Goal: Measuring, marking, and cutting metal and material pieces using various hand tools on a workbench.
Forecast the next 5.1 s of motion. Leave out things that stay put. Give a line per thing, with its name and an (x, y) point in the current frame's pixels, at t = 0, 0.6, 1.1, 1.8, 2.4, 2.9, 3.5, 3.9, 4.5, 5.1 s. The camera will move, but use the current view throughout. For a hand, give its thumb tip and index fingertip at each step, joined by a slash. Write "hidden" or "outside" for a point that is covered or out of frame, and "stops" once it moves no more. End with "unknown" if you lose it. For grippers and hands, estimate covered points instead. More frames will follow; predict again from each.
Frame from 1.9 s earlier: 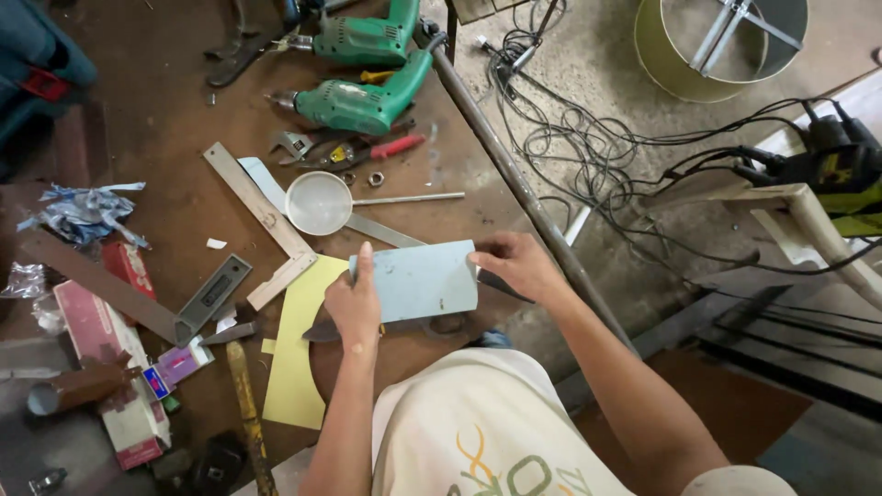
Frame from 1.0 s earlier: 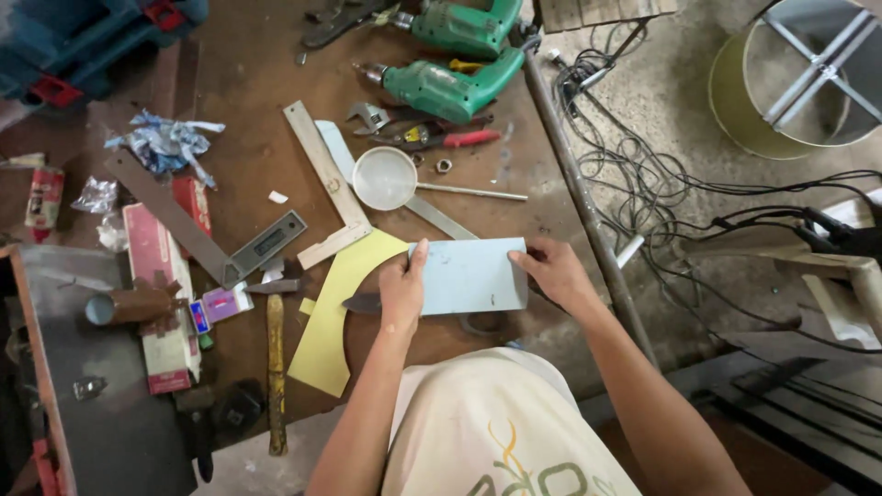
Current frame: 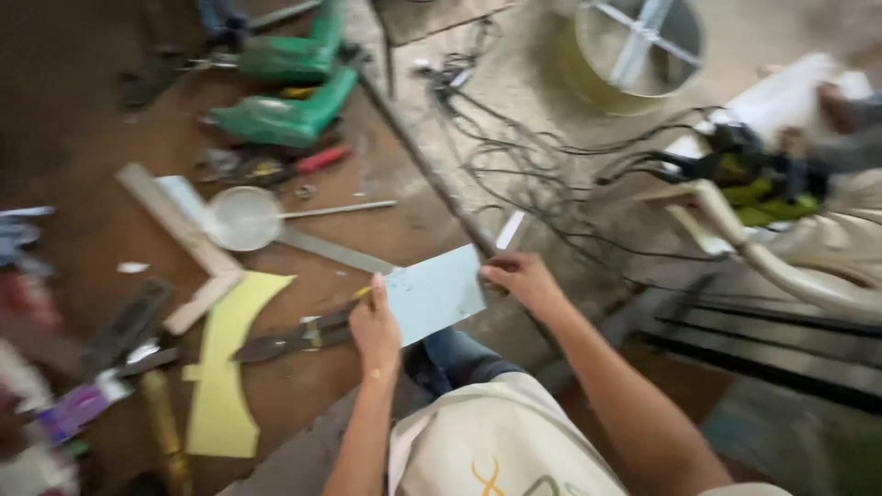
rectangular metal sheet, pale blue and brown: (431, 293) (488, 302) (492, 296) (484, 294) (440, 282) (428, 297) (335, 313) (263, 328) (253, 276) (235, 312)
left hand: (375, 277)/(387, 299) (446, 289)/(453, 310) (448, 284)/(452, 309) (454, 284)/(447, 288) (391, 285)/(394, 290) (392, 307)/(389, 292) (278, 302)/(283, 309) (194, 329)/(196, 346) (218, 319)/(120, 293) (273, 340)/(199, 289)
right hand: (484, 268)/(483, 269) (543, 274)/(541, 274) (540, 267)/(539, 267) (532, 267)/(532, 265) (479, 246)/(475, 243) (456, 242)/(449, 247) (373, 246)/(371, 263) (333, 254)/(324, 281) (304, 246)/(294, 244) (333, 256)/(326, 270)

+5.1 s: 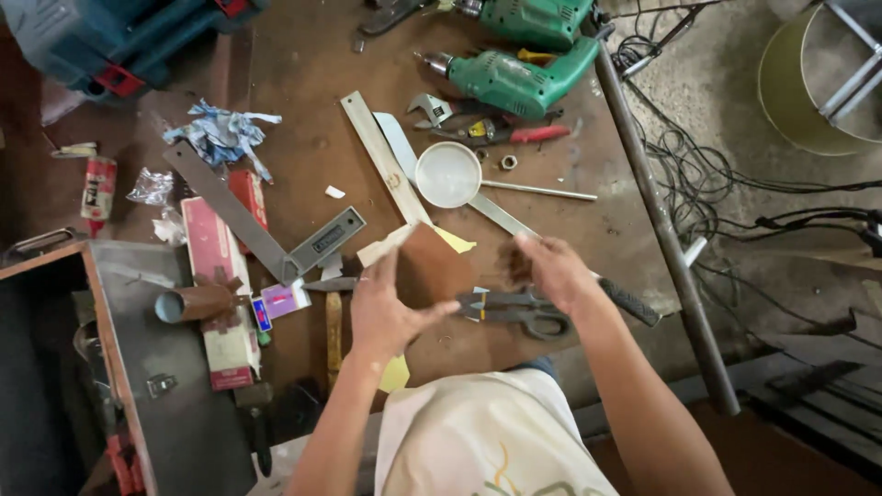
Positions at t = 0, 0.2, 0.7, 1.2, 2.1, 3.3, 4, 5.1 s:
rectangular metal sheet, pale blue and brown: (430, 269) (463, 277) (524, 248) (492, 216) (471, 253) (365, 319) (365, 309) (418, 285)
shiny steel nut: (509, 163) (509, 163) (509, 163) (509, 163) (509, 163) (503, 139) (482, 147) (458, 273)
left hand: (460, 306)/(401, 237) (478, 321)/(426, 244) (544, 302)/(490, 213) (519, 255)/(450, 197) (504, 286)/(425, 240) (407, 346)/(325, 310) (402, 337)/(325, 291) (454, 274)/(461, 265)
right hand: (518, 236)/(503, 247) (497, 269)/(487, 273) (547, 246)/(540, 254) (629, 166)/(617, 173) (574, 205)/(582, 193) (495, 149)/(503, 136) (474, 161)/(486, 151) (474, 287)/(468, 275)

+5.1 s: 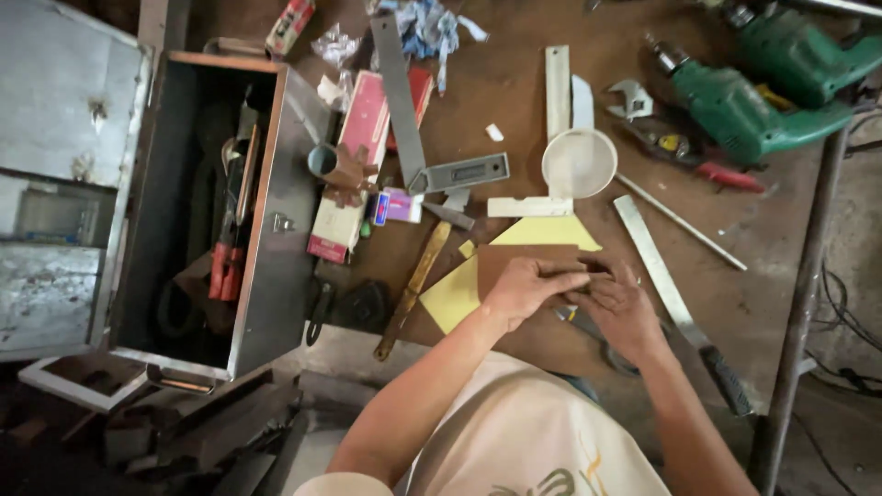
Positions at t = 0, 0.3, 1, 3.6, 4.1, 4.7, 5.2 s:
ball-peen hammer with steel handle: (809, 25) (809, 25) (809, 25) (820, 51) outside outside outside
shiny steel nut: (590, 280) (581, 298) (637, 296) hidden hidden hidden (683, 341)
left hand: (578, 277)/(585, 273) (572, 302)/(575, 291) (609, 297)/(615, 287) unknown
right hand: (578, 299)/(577, 285) (563, 311)/(561, 299) (600, 316)/(604, 299) (819, 71)/(825, 42) outside (672, 207)/(673, 178) (643, 357)/(641, 336)

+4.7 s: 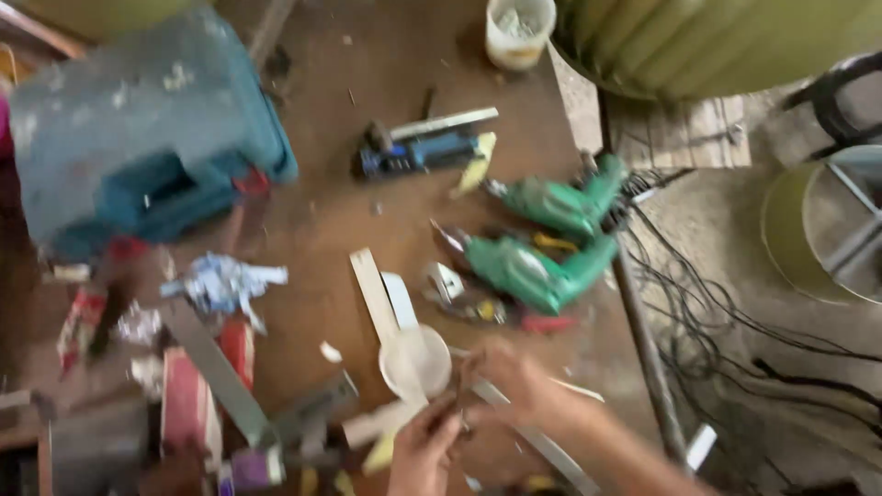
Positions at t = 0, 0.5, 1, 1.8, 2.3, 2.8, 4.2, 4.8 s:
left hand: (456, 426)/(455, 404) outside outside outside outside outside outside outside
right hand: (469, 415)/(459, 380) outside outside outside outside outside outside outside

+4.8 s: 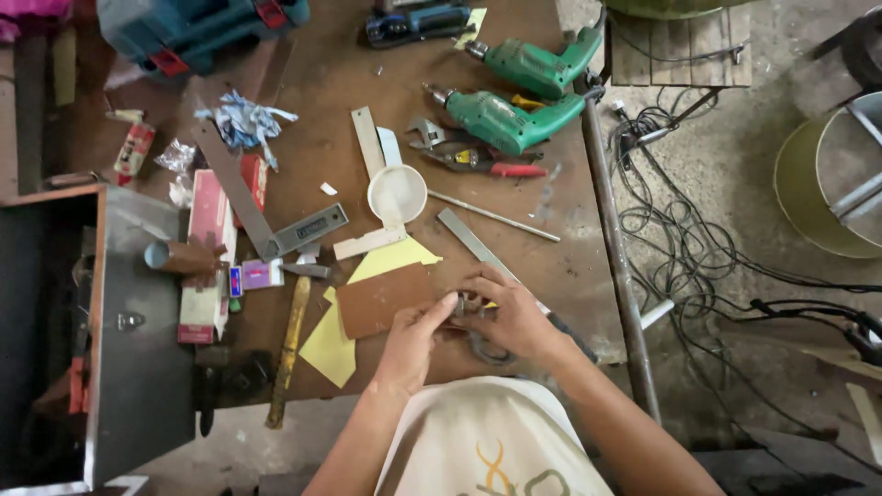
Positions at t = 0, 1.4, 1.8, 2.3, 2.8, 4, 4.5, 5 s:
round white plastic lid: (397, 194) (398, 199) (338, 142) stops
metal offcut strip, pale blue and yellow: (390, 147) (390, 147) (390, 147) (390, 147) (390, 147) (389, 130) (404, 175) (422, 226)
shiny steel nut: (460, 304) hidden hidden hidden hidden hidden (340, 139) (340, 139)
left hand: (451, 301)/(469, 307) (364, 288)/(376, 291) (338, 212)/(343, 224) (346, 141)/(338, 144) (344, 142)/(338, 145) (364, 146)/(349, 139) (404, 182)/(406, 179) (414, 223)/(410, 220)
right hand: (458, 321)/(456, 290) (413, 196)/(426, 207) (397, 170)/(411, 170) (450, 200)/(458, 200) (459, 206)/(465, 206) (400, 162)/(409, 164) (420, 205)/(426, 211) (424, 243)/(429, 251)

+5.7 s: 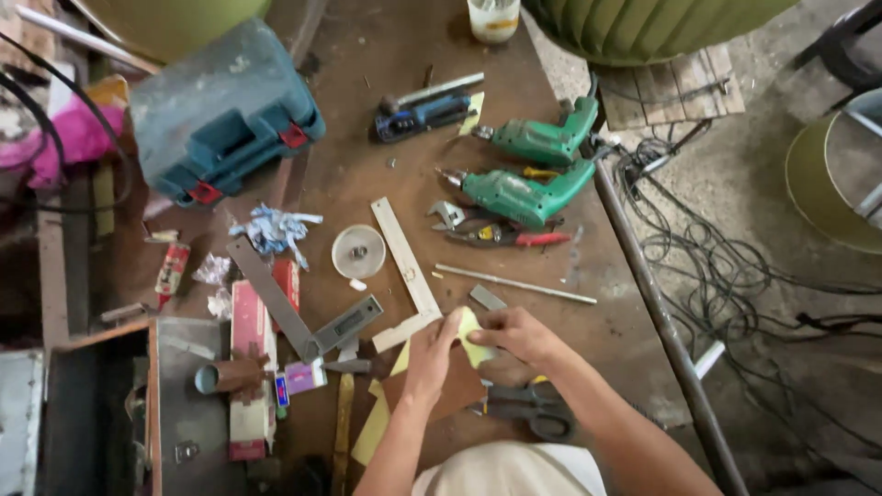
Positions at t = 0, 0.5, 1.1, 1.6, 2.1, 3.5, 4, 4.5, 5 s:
metal offcut strip, pale blue and yellow: (471, 336) (438, 351) (451, 338) (443, 326) (447, 332) (409, 304) (385, 269) (433, 339) (456, 381)
pointed yellow and blue offcut with marker lines: (471, 113) (471, 113) (471, 113) (471, 113) (471, 113) (465, 118) (423, 228) (468, 312) (486, 361)
left hand: (456, 319)/(461, 313) (426, 323)/(433, 328) (434, 308)/(432, 330) (424, 306)/(429, 325) (442, 318)/(430, 342) (409, 280)/(416, 282) (387, 258)/(387, 254) (465, 348)/(462, 343) (462, 341)/(479, 355)
right hand: (471, 336)/(466, 332) (436, 347)/(443, 354) (439, 332)/(442, 334) (443, 347)/(450, 322) (452, 356)/(466, 342) (451, 150)/(451, 146) (428, 206)/(425, 212) (468, 319)/(461, 305) (507, 362)/(491, 353)

